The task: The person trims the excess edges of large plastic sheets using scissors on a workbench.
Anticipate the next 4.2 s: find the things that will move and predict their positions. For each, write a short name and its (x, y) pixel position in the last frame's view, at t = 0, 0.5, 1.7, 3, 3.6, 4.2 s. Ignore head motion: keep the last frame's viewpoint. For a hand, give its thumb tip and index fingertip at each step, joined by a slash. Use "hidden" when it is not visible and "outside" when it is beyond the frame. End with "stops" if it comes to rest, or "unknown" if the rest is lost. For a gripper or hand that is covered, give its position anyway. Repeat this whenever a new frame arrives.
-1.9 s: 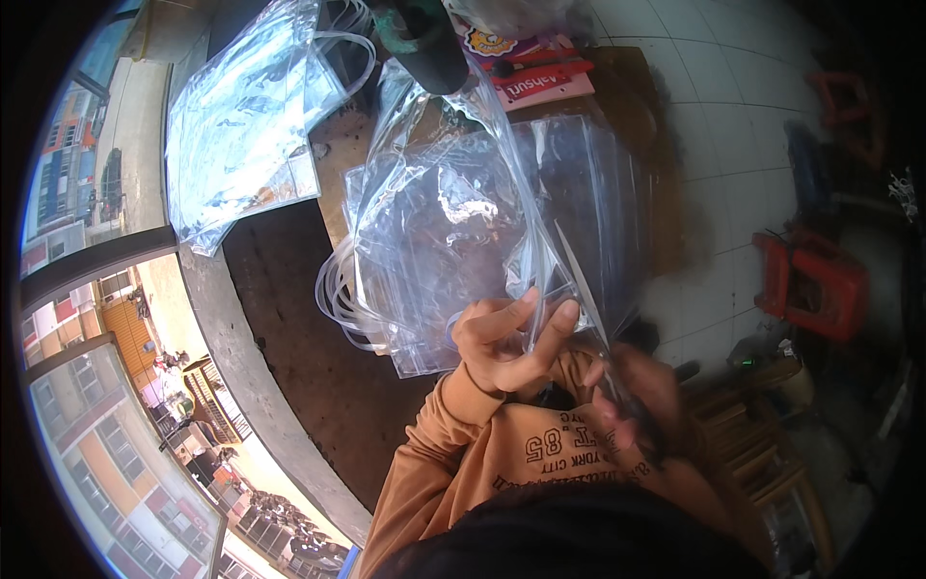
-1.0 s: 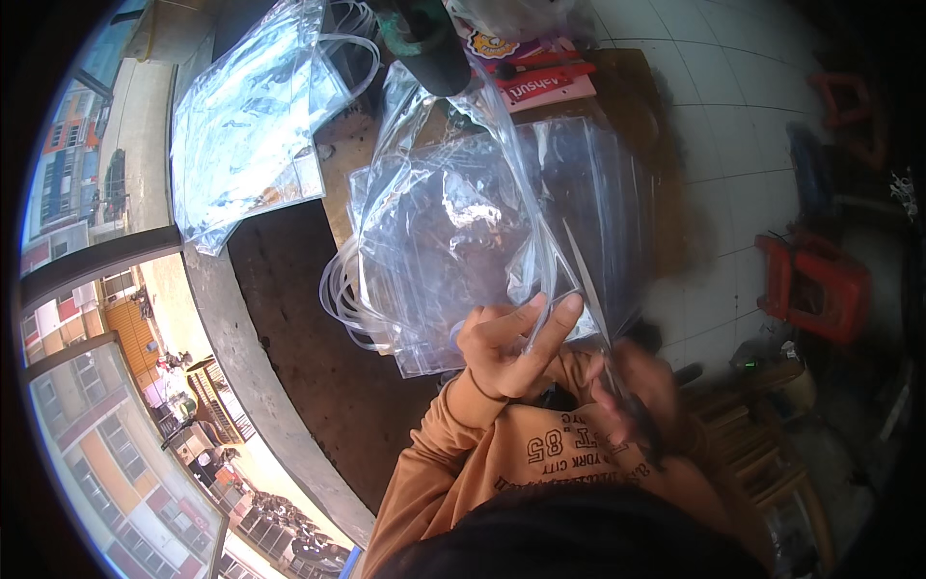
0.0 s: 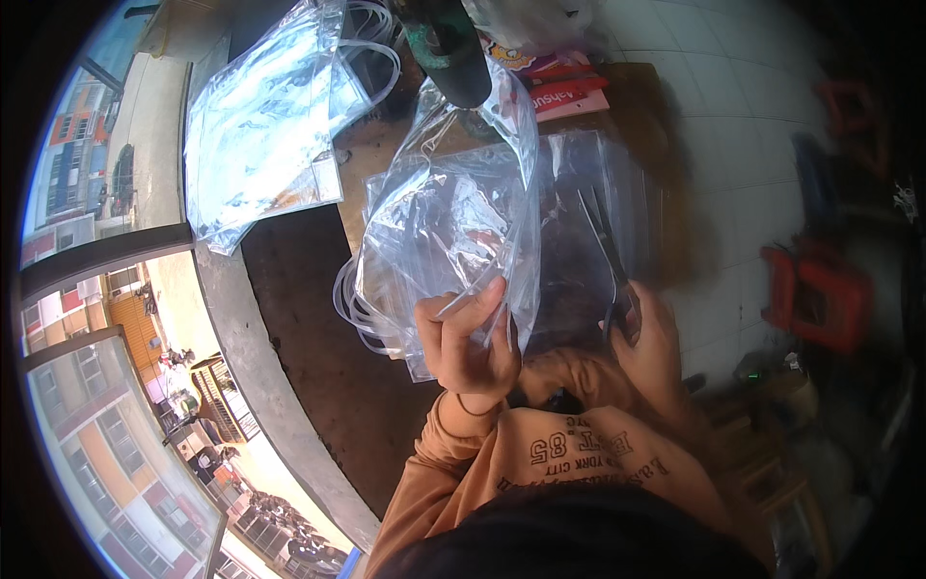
black-handled scissors: (616, 271) hidden (590, 336) hidden hidden hidden
clear plastic bag with handles: (460, 224) (460, 243) (483, 259) (498, 259) (445, 262) (449, 257)
left hand: (496, 300)/(491, 282) (486, 337)/(485, 313) (468, 386)/(484, 359) (588, 426)/(591, 393) (597, 371)/(621, 338) (577, 340)/(579, 329)
right hand: (603, 327)/(629, 286) (544, 348)/(538, 320) (615, 300)/(630, 280) (592, 292)/(583, 235) (563, 271)/(534, 251) (590, 286)/(582, 277)

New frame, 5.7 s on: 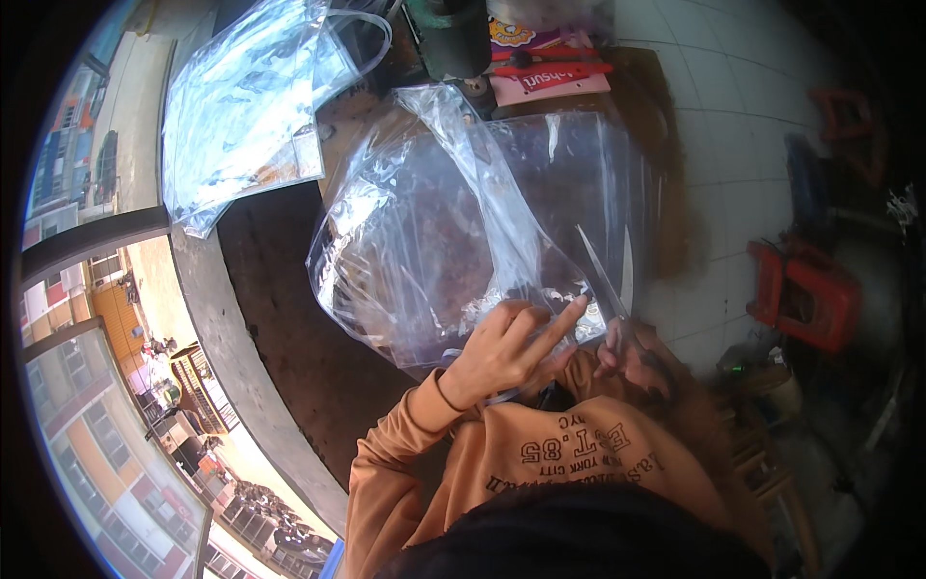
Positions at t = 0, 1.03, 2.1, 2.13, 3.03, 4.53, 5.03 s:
black-handled scissors: (627, 323) (607, 328) (608, 327) (608, 327) (604, 322) (598, 315) (607, 286)
right hand: (622, 371)/(608, 332) (609, 366)/(597, 348) (615, 378)/(603, 344) (615, 378)/(603, 345) (604, 383)/(601, 337) (595, 375)/(598, 329) (596, 332)/(617, 290)

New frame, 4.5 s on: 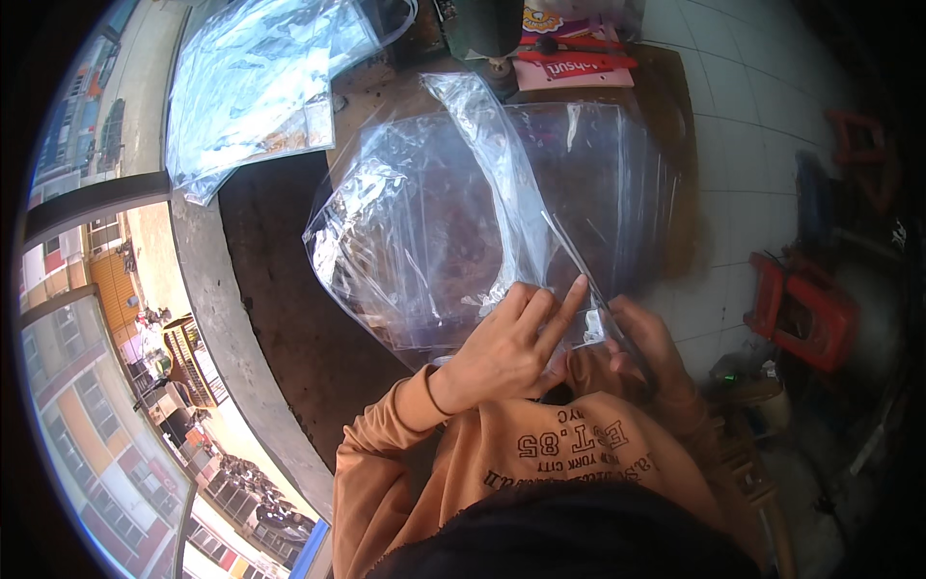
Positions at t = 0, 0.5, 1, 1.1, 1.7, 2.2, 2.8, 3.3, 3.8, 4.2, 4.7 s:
black-handled scissors: (603, 310) (613, 281) (614, 291) (614, 291) (614, 291) (614, 291) (614, 291) (614, 291) hidden hidden hidden
clear plastic bag with handles: (434, 232) (432, 231) (421, 233) (417, 237) (412, 241) (447, 244) (454, 246) (452, 249) (462, 258) (439, 299) (435, 304)
left hand: (555, 356)/(582, 281) (542, 362)/(563, 290) (476, 384)/(517, 325) (473, 387)/(513, 329) (500, 358)/(499, 298) (496, 407)/(516, 354) (504, 393)/(523, 341) (502, 394)/(517, 337) (548, 422)/(550, 361) (546, 241)/(509, 141) (477, 222)/(447, 183)
right hand: (595, 370)/(600, 325) (597, 327)/(621, 287) (541, 329)/(534, 309) (538, 328)/(528, 311) (527, 326)/(521, 304) (673, 102)/(684, 103) (559, 346)/(555, 334) (558, 323)/(553, 304) (582, 181)/(583, 156) (555, 249)/(543, 226) (522, 260)/(524, 234)

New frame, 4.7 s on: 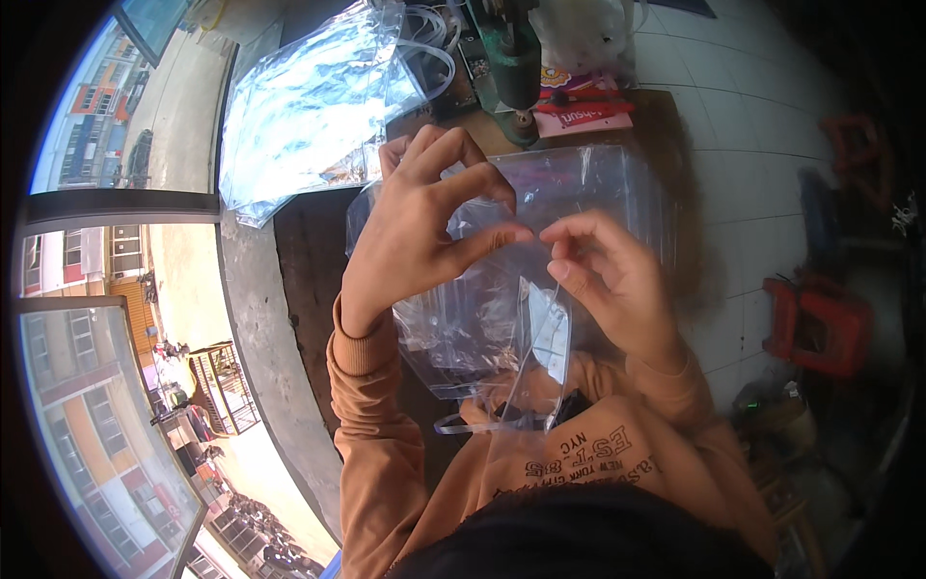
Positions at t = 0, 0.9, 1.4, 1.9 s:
left hand: (513, 237)/(490, 205) (509, 228)/(495, 205) stops
right hand: (550, 265)/(550, 244) (546, 202)/(536, 196) (546, 229)/(540, 213) (554, 219)/(554, 212)

